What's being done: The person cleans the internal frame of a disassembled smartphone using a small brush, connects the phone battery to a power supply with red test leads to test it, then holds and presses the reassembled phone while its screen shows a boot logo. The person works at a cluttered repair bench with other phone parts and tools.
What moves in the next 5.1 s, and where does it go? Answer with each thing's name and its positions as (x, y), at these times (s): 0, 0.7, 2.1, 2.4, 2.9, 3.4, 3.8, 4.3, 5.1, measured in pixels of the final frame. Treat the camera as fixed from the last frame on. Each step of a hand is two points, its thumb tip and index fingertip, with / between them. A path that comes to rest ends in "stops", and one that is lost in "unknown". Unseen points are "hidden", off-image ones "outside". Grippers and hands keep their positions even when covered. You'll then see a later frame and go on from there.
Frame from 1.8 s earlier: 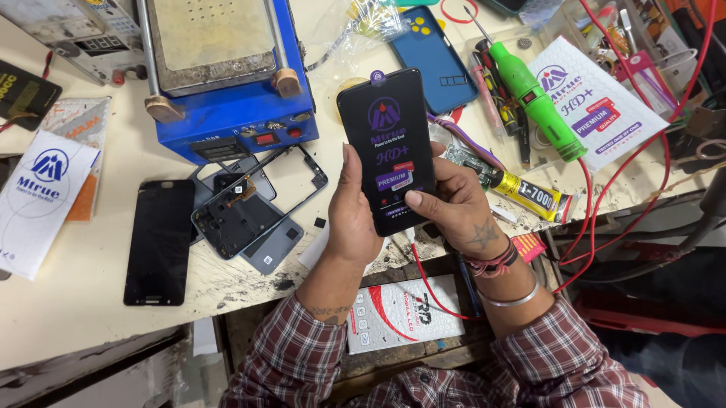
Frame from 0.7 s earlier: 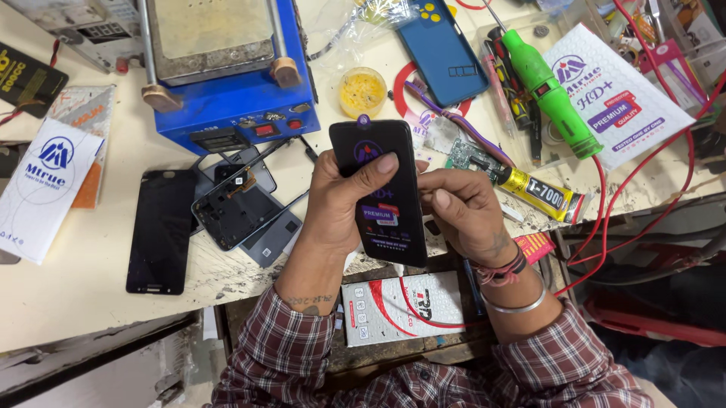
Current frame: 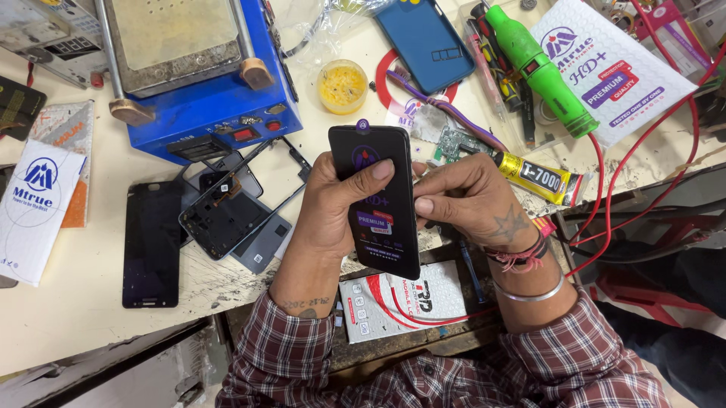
black smartphone with printed screen film: (377, 198) (377, 200) (368, 192) (381, 189) (383, 205) (378, 210) (379, 210) (383, 208) (398, 200)
left hand: (385, 163)/(398, 154) (392, 165)/(404, 168) (381, 156)/(386, 153) (391, 155)/(396, 151) (388, 172)/(408, 173) (385, 176)/(402, 168) (393, 174)/(406, 169) (398, 177)/(410, 176) (404, 171)/(418, 170)
right hand: (419, 206)/(408, 199) (420, 201)/(410, 200) (415, 188)/(400, 190) (428, 182)/(413, 185) (430, 209)/(416, 205) (422, 221)/(412, 217) (424, 220)/(415, 216) (427, 216)/(417, 214) (441, 205)/(430, 202)

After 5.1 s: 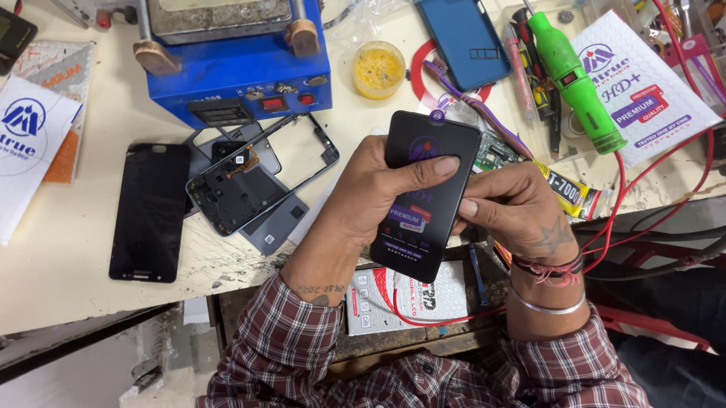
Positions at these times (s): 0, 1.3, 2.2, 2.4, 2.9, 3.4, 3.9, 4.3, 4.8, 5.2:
black smartphone with printed screen film: (424, 195) (429, 189) (429, 188) (429, 188) (430, 186) (428, 150) (439, 136) (412, 128) (398, 130) (400, 136)
left hand: (445, 165)/(454, 166) (450, 160)/(453, 160) (450, 158)/(454, 160) (450, 158)/(455, 157) (451, 152)/(455, 153) (399, 107)/(442, 117) (389, 109)/(472, 112) (357, 104)/(450, 105) (342, 94)/(454, 122) (342, 95)/(458, 127)
right hand: (463, 205)/(451, 201) (472, 199)/(461, 199) (474, 198)/(461, 197) (473, 197)/(461, 196) (476, 193)/(458, 187) (448, 180)/(430, 165) (459, 161)/(440, 153) (483, 167)/(427, 159) (484, 144)/(435, 168) (465, 152)/(451, 186)

